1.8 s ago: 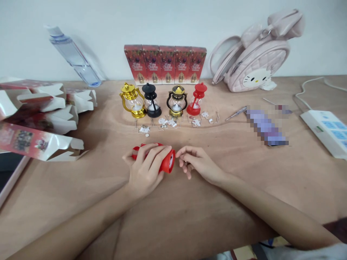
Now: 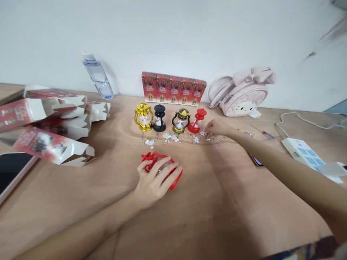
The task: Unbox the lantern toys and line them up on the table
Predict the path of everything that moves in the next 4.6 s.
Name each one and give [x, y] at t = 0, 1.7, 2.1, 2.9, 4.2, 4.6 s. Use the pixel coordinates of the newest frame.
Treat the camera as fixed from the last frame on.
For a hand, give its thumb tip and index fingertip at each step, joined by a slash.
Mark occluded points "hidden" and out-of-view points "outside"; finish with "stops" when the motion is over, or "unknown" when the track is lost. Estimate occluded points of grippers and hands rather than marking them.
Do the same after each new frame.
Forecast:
red round lantern toy with side handles: [160, 169] [225, 146] [212, 119] stops
left hand: [169, 172]/[180, 169] [181, 196]/[188, 197] [179, 194]/[182, 193] stops
right hand: [206, 133]/[206, 135] [223, 140]/[224, 132] [209, 113]/[216, 110] [208, 137]/[216, 129] [190, 139]/[193, 133] [194, 144]/[191, 135]

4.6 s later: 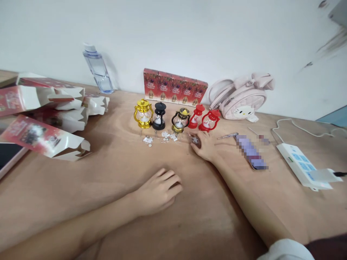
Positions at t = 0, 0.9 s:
right hand: [193, 144]/[190, 135] [194, 137]/[193, 132]

